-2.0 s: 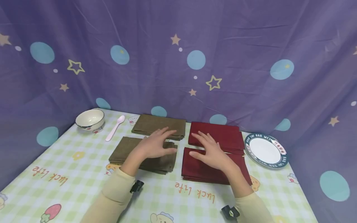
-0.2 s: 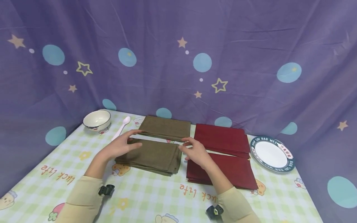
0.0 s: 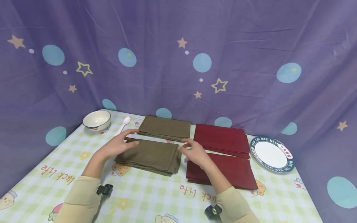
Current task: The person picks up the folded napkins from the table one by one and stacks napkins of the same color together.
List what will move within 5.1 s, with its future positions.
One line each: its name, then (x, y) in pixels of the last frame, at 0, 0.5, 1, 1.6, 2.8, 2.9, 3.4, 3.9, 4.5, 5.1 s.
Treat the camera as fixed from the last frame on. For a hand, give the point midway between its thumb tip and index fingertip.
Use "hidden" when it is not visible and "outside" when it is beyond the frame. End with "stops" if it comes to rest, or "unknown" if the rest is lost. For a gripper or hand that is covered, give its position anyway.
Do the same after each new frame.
folded olive-green napkin: (149, 156) (149, 156) (148, 156) (148, 156) (150, 157) (150, 157) (150, 157) (153, 152) (159, 145) (161, 139)
left hand: (135, 136) (129, 134) (125, 140) (122, 145) (125, 143) (125, 143) (126, 141) (128, 136) (133, 130) (136, 126)
right hand: (175, 144) (174, 146) (173, 148) (171, 150) (171, 147) (171, 147) (172, 146) (176, 142) (181, 135) (183, 130)

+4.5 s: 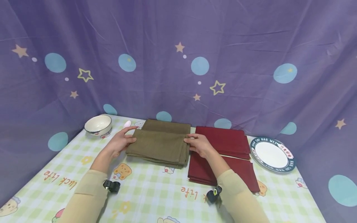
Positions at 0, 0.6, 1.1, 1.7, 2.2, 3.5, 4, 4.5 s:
folded olive-green napkin: (159, 147) (161, 142) (164, 138) (165, 135) (165, 134) stops
left hand: (133, 133) (136, 130) (139, 127) (140, 124) (141, 122) (138, 123) (136, 122) (140, 122)
right hand: (181, 138) (183, 132) (184, 129) (184, 127) (184, 125) (187, 123) (197, 123) (204, 124)

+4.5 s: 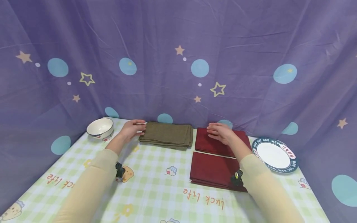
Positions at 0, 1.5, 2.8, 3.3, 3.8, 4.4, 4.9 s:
left hand: (141, 124) (179, 145) (187, 151) (190, 153) (191, 153) (193, 155) (197, 157)
right hand: (205, 125) (230, 146) (252, 161) (251, 162) (248, 161) (247, 162) (244, 162)

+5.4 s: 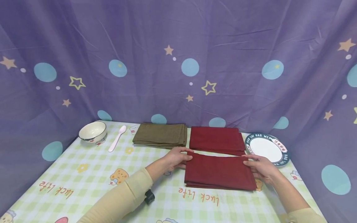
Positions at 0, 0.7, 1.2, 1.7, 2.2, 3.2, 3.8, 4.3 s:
folded dark red napkin: (219, 172) (218, 169) (218, 166) (219, 163) (219, 159) (218, 151) (217, 145) (217, 143)
left hand: (189, 155) (188, 152) (187, 148) (188, 145) (188, 141) (188, 135) (188, 131) (189, 130)
right hand: (236, 160) (238, 158) (239, 154) (241, 151) (241, 148) (239, 140) (238, 136) (236, 134)

